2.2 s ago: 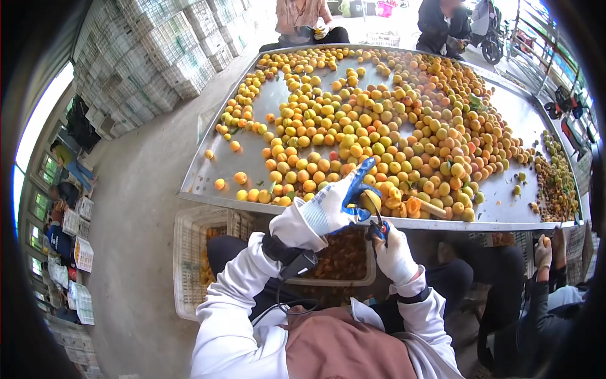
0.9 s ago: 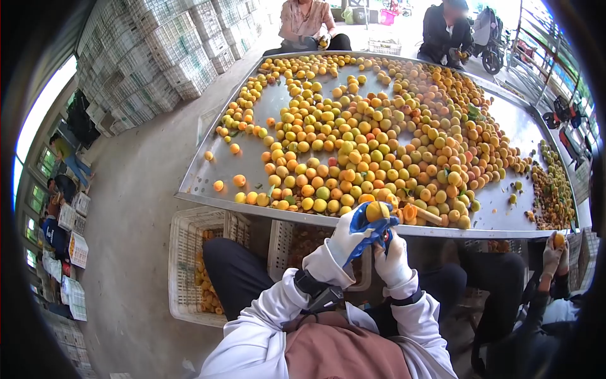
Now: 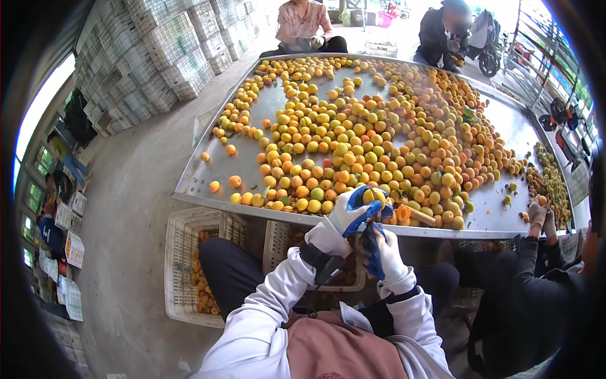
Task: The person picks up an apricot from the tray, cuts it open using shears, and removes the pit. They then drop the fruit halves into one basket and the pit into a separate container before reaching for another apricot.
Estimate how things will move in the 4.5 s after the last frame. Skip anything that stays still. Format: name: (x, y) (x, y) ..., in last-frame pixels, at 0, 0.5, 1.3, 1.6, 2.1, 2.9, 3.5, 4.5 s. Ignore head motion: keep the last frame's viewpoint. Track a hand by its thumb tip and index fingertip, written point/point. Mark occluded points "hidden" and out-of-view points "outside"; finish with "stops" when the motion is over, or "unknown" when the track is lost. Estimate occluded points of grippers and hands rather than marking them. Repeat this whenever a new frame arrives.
curved-blade shears: (376, 224) (401, 212) (391, 206) (399, 207) (395, 218) (374, 229) stops
yellow-orange apricot: (373, 198) (381, 223) hidden hidden hidden hidden hidden hidden
yellow-orange apricot: hidden hidden hidden hidden (353, 161) (367, 198) (373, 205) (370, 207)
left hand: (379, 202)/(383, 193) (382, 239)/(383, 205) (356, 165)/(355, 155) (348, 159)/(355, 154) (345, 155)/(355, 150) (358, 197)/(367, 180) (366, 208)/(379, 194) (372, 210)/(376, 201)
right hand: (371, 230)/(365, 238) (391, 220)/(384, 218) (385, 209)/(390, 202) (391, 210)/(397, 205) (388, 226)/(388, 220) (370, 239)/(367, 239) stops

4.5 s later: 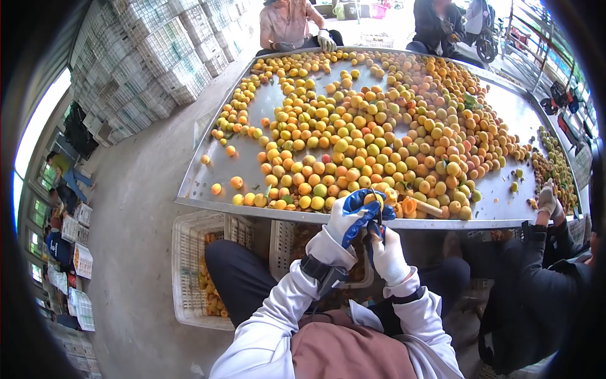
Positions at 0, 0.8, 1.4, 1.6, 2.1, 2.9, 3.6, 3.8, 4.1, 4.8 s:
curved-blade shears: (380, 224) (382, 213) (383, 214) (382, 215) (379, 213) (389, 214) (412, 208) (399, 202) (395, 201) (400, 207)
yellow-orange apricot: (373, 202) (375, 205) (379, 207) (378, 206) (375, 206) (383, 204) (373, 200) (385, 219) (384, 222) (382, 224)
left hand: (376, 204)/(380, 195) (375, 207)/(381, 202) (375, 200)/(384, 204) (385, 205)/(387, 208) (375, 214)/(376, 202) (385, 201)/(389, 205) (379, 206)/(374, 194) (385, 236)/(383, 203) (381, 240)/(376, 208) (380, 234)/(381, 215)
right hand: (374, 232)/(369, 232) (375, 226)/(366, 228) (375, 227)/(369, 225) (374, 228)/(369, 225) (372, 225)/(361, 231) (378, 226)/(371, 226) (408, 214)/(394, 225) (397, 212)/(383, 222) (371, 245)/(379, 212) (395, 216)/(379, 227)

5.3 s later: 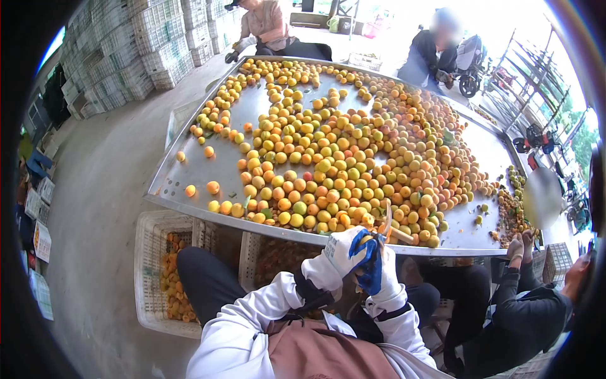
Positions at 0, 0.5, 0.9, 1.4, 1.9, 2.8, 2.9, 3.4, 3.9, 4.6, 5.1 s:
curved-blade shears: (385, 232) (383, 238) (385, 223) (416, 226) (444, 242) (421, 244) (418, 246) (401, 261) (409, 272) (402, 265) (395, 259)
yellow-orange apricot: (367, 246) (366, 244) (372, 230) (374, 198) hidden hidden hidden hidden hidden hidden hidden
yellow-green apricot: hidden hidden hidden hidden hidden (423, 184) (416, 197) (419, 232) (423, 243) (417, 252) (401, 247)
left hand: (371, 245)/(368, 237) (367, 240)/(366, 237) (373, 227)/(374, 224) (377, 204)/(375, 189) (397, 168)/(405, 150) (416, 179)/(421, 172) (408, 193)/(415, 185) (416, 234)/(424, 217) (422, 258)/(433, 230) (416, 255)/(420, 238) (402, 243)/(404, 230)
right hand: (377, 238)/(362, 244) (371, 242)/(364, 238) (375, 231)/(367, 232) (414, 227)/(399, 236) (440, 242)/(429, 236) (416, 249)/(411, 246) (416, 251)/(408, 247) (393, 274)/(388, 263) (406, 281)/(398, 275) (397, 270)/(389, 267) (388, 266)/(381, 262)

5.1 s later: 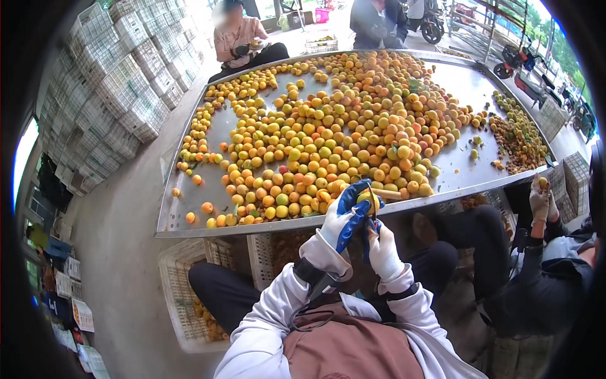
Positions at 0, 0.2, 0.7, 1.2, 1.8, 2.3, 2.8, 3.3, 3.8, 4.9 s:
curved-blade shears: (375, 218) (372, 215) (360, 212) (371, 199) (353, 172) (368, 171) (375, 170) (368, 178) (363, 170) (308, 260)
yellow-green apricot: (368, 203) (363, 201) (347, 198) (326, 183) (347, 196) hidden hidden hidden hidden hidden
orange apricot: hidden hidden hidden hidden hidden hidden hidden (303, 131) (332, 167) (267, 260)
left hand: (365, 198)/(368, 186) (358, 198)/(366, 191) (355, 192)/(356, 194) (325, 176)/(328, 170) (329, 177)/(335, 170) (341, 160)/(335, 154) (312, 133)/(308, 126) (307, 135)/(298, 121) (340, 177)/(332, 157) (272, 268)/(269, 250)
right hand: (370, 227)/(361, 225) (365, 225)/(358, 223) (351, 223)/(344, 226) (362, 206)/(357, 204) (344, 210)/(347, 184) (357, 177)/(366, 164) (371, 178)/(377, 167) (367, 187)/(369, 176) (356, 177)/(352, 173) (313, 271)/(310, 263)

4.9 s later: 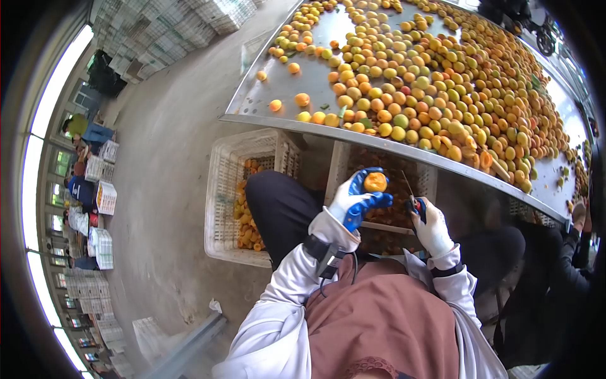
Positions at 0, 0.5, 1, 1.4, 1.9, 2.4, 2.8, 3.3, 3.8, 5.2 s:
curved-blade shears: (414, 200) (400, 198) (392, 205) (393, 205) (406, 195) (398, 205) (399, 205) (401, 208) (403, 207) (398, 205)
orange apricot: (375, 183) (370, 187) (379, 192) (381, 193) (380, 193) (388, 191) (391, 194) (397, 197) (399, 198) (393, 197)
left hand: (380, 195)/(380, 172) (370, 191)/(373, 174) (380, 199)/(382, 183) (385, 199)/(384, 188) (384, 203)/(382, 185) (389, 197)/(389, 184) (392, 200)/(391, 186) (395, 196)/(399, 191) (400, 199)/(403, 194) (393, 199)/(393, 191)
right hand: (413, 214)/(414, 204) (396, 209)/(398, 200) (395, 211)/(396, 201) (398, 211)/(398, 196) (410, 201)/(415, 191) (403, 210)/(404, 194) (401, 209)/(403, 192) (403, 207)/(407, 187) (406, 207)/(409, 186) (401, 210)/(403, 194)

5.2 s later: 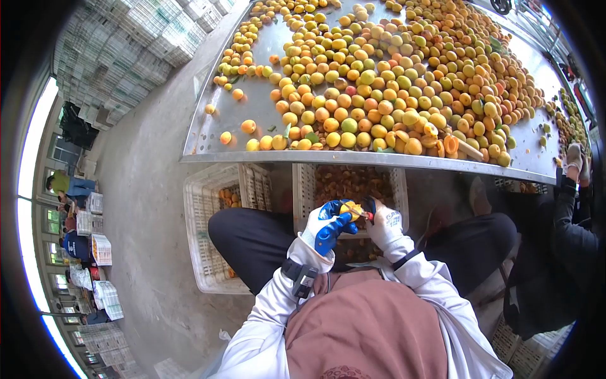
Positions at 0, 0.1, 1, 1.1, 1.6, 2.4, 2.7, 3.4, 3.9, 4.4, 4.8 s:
curved-blade shears: (364, 213) (370, 205) (428, 179) (430, 180) (426, 188) (425, 181) (427, 182) (399, 192) (436, 178) (440, 188) (442, 190)
orange apricot: (350, 210) (347, 213) (363, 212) (368, 213) (375, 213) (374, 214) (374, 215) (371, 218) (381, 213) (388, 215) (390, 216)
left hand: (349, 214)/(352, 203) (344, 214)/(349, 205) (374, 227)/(371, 197) (380, 226)/(376, 198) (387, 220)/(377, 205) (383, 215)/(375, 204) (381, 217)/(373, 203) (379, 225)/(376, 207) (386, 208)/(387, 205) (387, 195)/(389, 207) (401, 218)/(395, 207)
right hand: (369, 217)/(367, 200) (372, 211)/(372, 198) (413, 172)/(402, 176) (413, 173)/(402, 176) (411, 177)/(399, 182) (410, 172)/(399, 178) (412, 172)/(399, 179) (384, 197)/(378, 189) (423, 169)/(417, 183) (429, 176)/(419, 181) (433, 178)/(426, 178)

